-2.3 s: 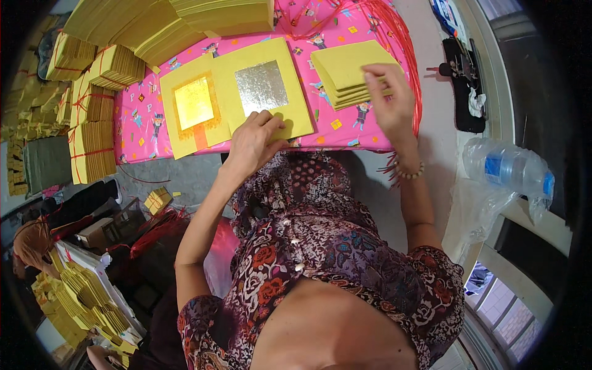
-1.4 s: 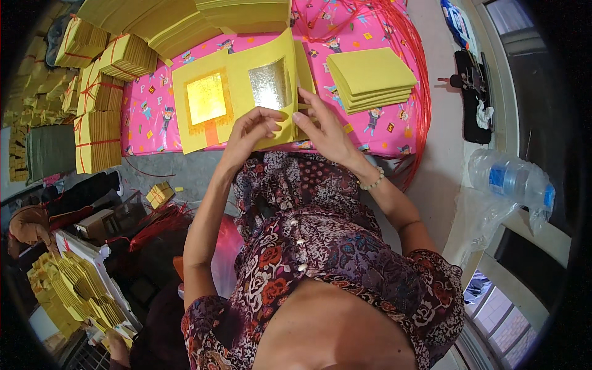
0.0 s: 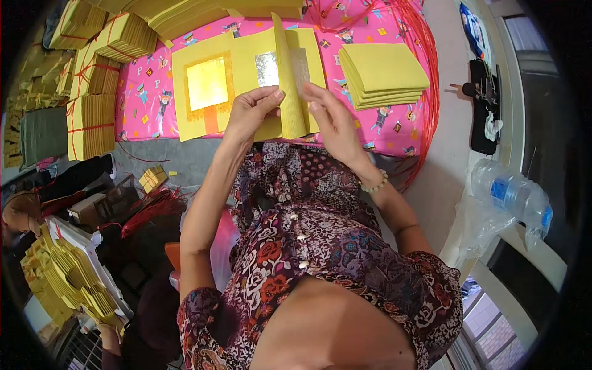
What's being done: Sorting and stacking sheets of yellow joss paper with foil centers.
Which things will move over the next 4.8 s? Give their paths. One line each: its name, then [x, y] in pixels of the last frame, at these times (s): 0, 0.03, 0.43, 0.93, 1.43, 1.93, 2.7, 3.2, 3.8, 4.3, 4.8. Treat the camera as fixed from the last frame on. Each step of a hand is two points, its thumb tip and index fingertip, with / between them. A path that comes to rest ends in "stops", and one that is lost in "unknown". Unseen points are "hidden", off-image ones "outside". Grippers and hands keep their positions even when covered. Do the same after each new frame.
left hand: [281, 93]/[283, 92] [282, 93]/[284, 91] [283, 93]/[284, 91] [296, 89]/[297, 90] [298, 90]/[299, 92] [300, 90]/[300, 91] [301, 89]/[301, 92] [303, 88]/[303, 91] [302, 89]/[302, 93] [305, 90]/[304, 93] [308, 91]/[306, 95]
right hand: [313, 104]/[308, 87] [311, 105]/[304, 89] [313, 102]/[306, 88] [312, 102]/[303, 93] [320, 97]/[311, 92] stops

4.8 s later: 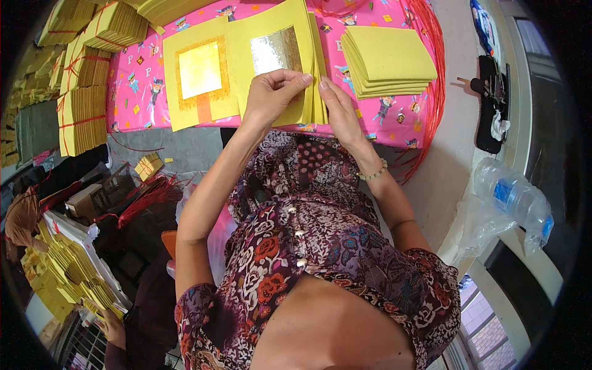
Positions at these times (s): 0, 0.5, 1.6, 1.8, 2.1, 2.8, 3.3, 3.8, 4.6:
left hand: [309, 78]/[306, 82] [312, 78]/[308, 84] [312, 78]/[305, 85] [309, 78]/[302, 84] [301, 75]/[299, 81] [303, 75]/[298, 79] [292, 76]/[292, 83] [293, 73]/[295, 76] [243, 77]/[230, 59]
right hand: [324, 82]/[306, 76] [325, 82]/[307, 78] [317, 87]/[303, 80] [313, 91]/[303, 82] [318, 88]/[307, 76] [305, 93]/[303, 76] [318, 87]/[316, 75] [305, 65]/[311, 59] [327, 64]/[324, 57]

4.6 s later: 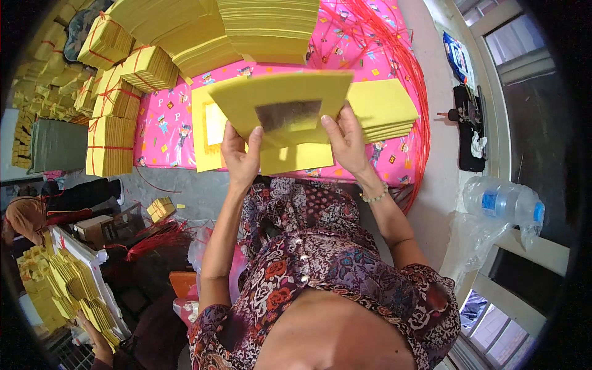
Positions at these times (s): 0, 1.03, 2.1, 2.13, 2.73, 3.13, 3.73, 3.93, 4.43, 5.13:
bunch of yellow joss paper sheets with silver foil centers: [288, 114] [282, 124] [289, 142] [290, 144] [293, 127] [298, 130] [300, 124] [299, 122] [298, 126] [305, 124]
left hand: [259, 129]/[249, 114] [259, 132]/[261, 122] [250, 127]/[263, 118] [257, 128]/[266, 119] [281, 133]/[279, 116] [290, 134]/[284, 118] [291, 128]/[287, 116] [291, 128]/[287, 113] [294, 131]/[287, 114] [297, 125]/[288, 112]
right hand: [324, 117]/[322, 112] [325, 120]/[317, 108] [327, 146]/[322, 139] [327, 148]/[322, 140] [320, 130]/[329, 101] [312, 135]/[314, 114] [311, 128]/[314, 109] [310, 129]/[322, 94] [300, 122]/[304, 113] [310, 105]/[316, 99]

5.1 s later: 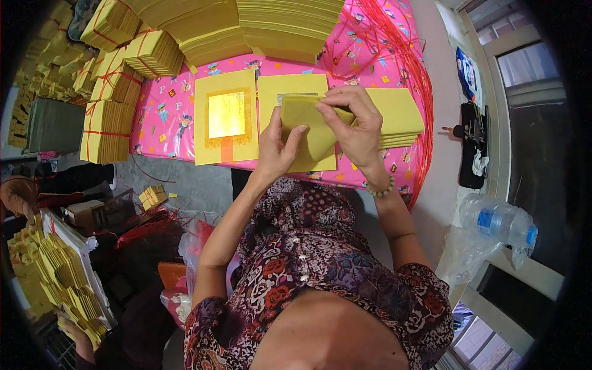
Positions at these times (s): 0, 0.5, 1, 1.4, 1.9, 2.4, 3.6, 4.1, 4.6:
bunch of yellow joss paper sheets with silver foil centers: [313, 126] [302, 126] [303, 121] [304, 125] [306, 137] [306, 142] [293, 125] stops
left hand: [303, 126]/[296, 111] [297, 118]/[293, 99] [298, 109]/[296, 102] [297, 119]/[293, 102] [289, 108]/[273, 83] [301, 113]/[290, 99] [287, 130]/[282, 120] stops
right hand: [322, 107]/[328, 102] [321, 109]/[318, 94] [318, 103]/[310, 96] [322, 117]/[322, 96] [322, 124]/[317, 106] [307, 124]/[304, 111] [318, 134]/[325, 96] [333, 145]/[332, 109] [333, 144]/[334, 114]

